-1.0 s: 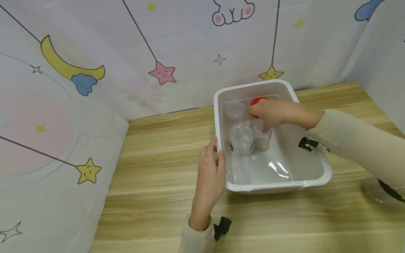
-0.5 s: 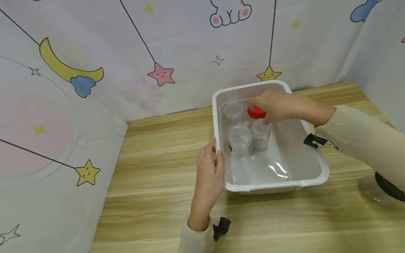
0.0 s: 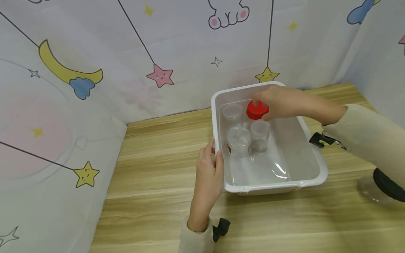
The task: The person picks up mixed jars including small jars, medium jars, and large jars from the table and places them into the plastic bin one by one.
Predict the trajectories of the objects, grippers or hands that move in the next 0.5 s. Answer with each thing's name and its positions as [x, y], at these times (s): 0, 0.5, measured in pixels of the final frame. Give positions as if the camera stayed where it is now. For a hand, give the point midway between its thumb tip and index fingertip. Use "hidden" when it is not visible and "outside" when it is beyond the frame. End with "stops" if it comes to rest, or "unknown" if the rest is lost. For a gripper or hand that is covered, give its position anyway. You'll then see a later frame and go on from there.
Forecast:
right hand: [255, 114] [269, 108]

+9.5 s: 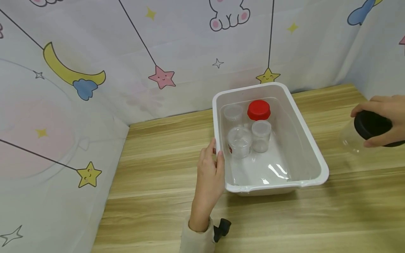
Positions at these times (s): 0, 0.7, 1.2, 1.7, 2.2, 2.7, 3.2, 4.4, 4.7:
large clear jar with black lid: hidden [365, 121] [358, 111] [350, 106] [340, 99] [323, 99] [307, 102] [274, 116] [268, 121]

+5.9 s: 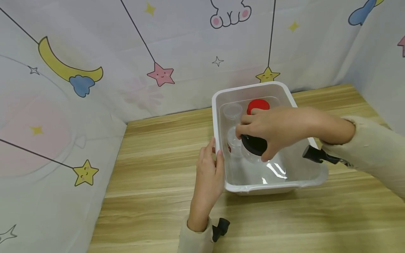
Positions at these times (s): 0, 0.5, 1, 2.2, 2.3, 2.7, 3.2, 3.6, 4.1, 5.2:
large clear jar with black lid: [254, 145] [250, 153] [248, 158] [245, 164] [245, 164] [245, 166] [244, 167] [245, 168] [246, 170] [250, 172]
right hand: [247, 151] [243, 158] [241, 161] [238, 169] [238, 169] [238, 170] [237, 173] [236, 173] [237, 175] [239, 177]

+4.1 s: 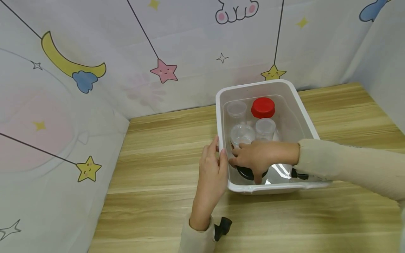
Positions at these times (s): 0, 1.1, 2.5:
right hand: [240, 174] [243, 176] [245, 168]

